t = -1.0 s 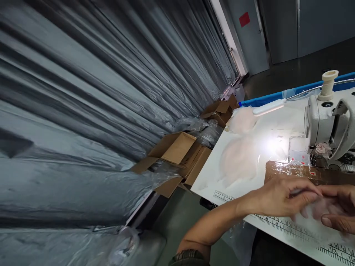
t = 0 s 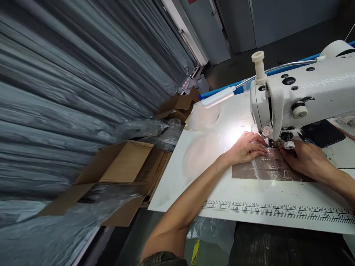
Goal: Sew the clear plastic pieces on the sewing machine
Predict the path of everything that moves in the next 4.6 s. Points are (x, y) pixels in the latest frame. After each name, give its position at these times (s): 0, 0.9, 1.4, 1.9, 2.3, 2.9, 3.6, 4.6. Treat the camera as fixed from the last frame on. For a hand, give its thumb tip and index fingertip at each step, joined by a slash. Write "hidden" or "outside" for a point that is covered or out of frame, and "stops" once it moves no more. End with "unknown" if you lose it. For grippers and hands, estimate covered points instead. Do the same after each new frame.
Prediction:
sheer translucent piece: (263, 161) (264, 165) (253, 156) (262, 160) (260, 153) (264, 158) stops
left hand: (265, 152)/(267, 154) (263, 155)/(269, 149) (263, 139)/(262, 140) (261, 169)/(262, 164) (258, 150)/(260, 152) (263, 162)/(264, 163) stops
right hand: (281, 150)/(285, 156) (270, 159)/(272, 166) (270, 158)/(272, 156) (273, 155)/(268, 149) (280, 155)/(269, 154) (280, 163)/(266, 160) (278, 154)/(269, 147) (283, 155)/(270, 149)

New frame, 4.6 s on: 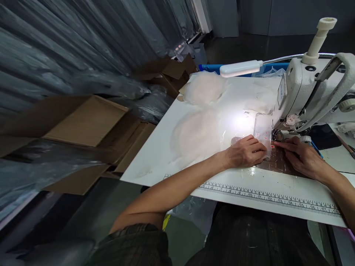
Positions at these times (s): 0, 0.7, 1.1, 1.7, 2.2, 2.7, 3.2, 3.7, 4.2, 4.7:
left hand: (263, 155)/(262, 155) (265, 166)/(263, 144) (265, 163)/(262, 146) (268, 151)/(265, 141) (268, 146)/(271, 135) (268, 147)/(271, 137) (268, 148)/(272, 138) (264, 155)/(265, 155) (264, 159)/(267, 157) (264, 159)/(266, 156)
right hand: (286, 149)/(272, 142) (277, 157)/(267, 154) (277, 157)/(267, 154) (278, 157)/(266, 154) (279, 155)/(268, 148) (279, 154)/(268, 150) (280, 155)/(268, 150) (280, 154)/(269, 148) stops

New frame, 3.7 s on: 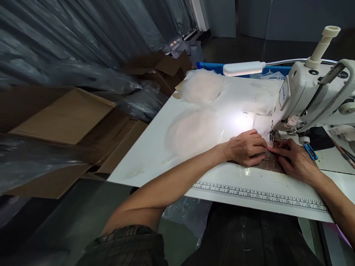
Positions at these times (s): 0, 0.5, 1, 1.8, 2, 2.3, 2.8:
sheer translucent piece: (265, 149) (265, 150) (266, 149) (263, 147) (263, 147) (262, 144) (260, 140)
left hand: (263, 155)/(263, 155) (263, 159)/(266, 157) (262, 159)/(264, 156) (263, 156)/(265, 146) (263, 155)/(265, 145) (263, 154)/(264, 143) (264, 154)/(266, 139)
right hand: (278, 155)/(267, 149) (277, 155)/(267, 149) (277, 154)/(267, 148) (275, 150)/(269, 143) (275, 150)/(269, 143) (276, 150)/(270, 142) (288, 137)/(283, 143)

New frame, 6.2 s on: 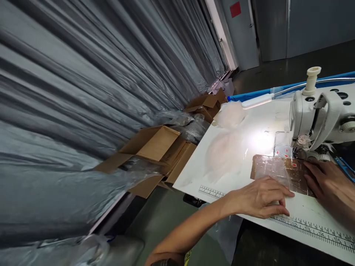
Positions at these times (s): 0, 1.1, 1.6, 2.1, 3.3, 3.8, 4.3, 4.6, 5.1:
sheer translucent piece: (272, 176) (274, 168) (277, 171) (279, 166) (287, 165) stops
left hand: (291, 215)/(284, 208) (266, 153)/(264, 158) (276, 150)/(275, 148) (276, 146)/(277, 145) (287, 166)/(290, 167) (289, 169)/(288, 169) (287, 165)/(288, 168) (287, 166)/(288, 169) (287, 168)/(288, 169)
right hand: (307, 174)/(302, 163) (306, 170)/(298, 163) (284, 180)/(280, 186) (298, 163)/(303, 166) (301, 162)/(293, 159) (298, 168)/(290, 159) (300, 169)/(290, 158) (299, 169)/(290, 158) (305, 166)/(294, 158)

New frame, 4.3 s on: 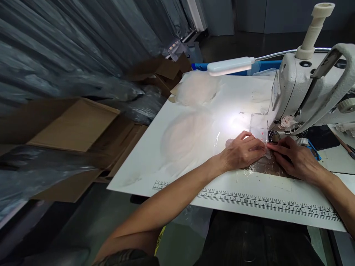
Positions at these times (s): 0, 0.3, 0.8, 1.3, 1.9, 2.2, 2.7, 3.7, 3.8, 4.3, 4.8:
sheer translucent piece: (263, 150) (264, 150) (263, 150) (262, 152) (261, 151) (263, 151) (261, 146) (260, 142) stops
left hand: (263, 151)/(263, 153) (262, 152)/(263, 154) (262, 153)/(263, 155) (262, 156)/(264, 155) (263, 149)/(264, 143) (264, 151)/(265, 141) (264, 145)/(267, 137) (264, 148)/(270, 139) stops
right hand: (275, 154)/(265, 144) (273, 154)/(265, 143) (280, 151)/(269, 143) (275, 158)/(264, 153) (276, 158)/(266, 153) (276, 158)/(267, 153) (274, 155)/(267, 149) stops

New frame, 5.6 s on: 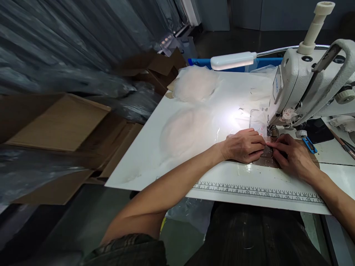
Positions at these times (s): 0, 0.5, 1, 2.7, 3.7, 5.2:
sheer translucent piece: (263, 145) (263, 144) (262, 142) (258, 133) (258, 106) hidden
left hand: (262, 150)/(263, 151) (261, 152)/(261, 151) (261, 155)/(262, 150) (263, 150)/(263, 135) (269, 103)/(264, 101) (206, 123)/(208, 107)
right hand: (274, 148)/(266, 143) (272, 149)/(266, 143) (272, 148)/(266, 141) (286, 130)/(284, 141) (284, 152)/(280, 140) unknown

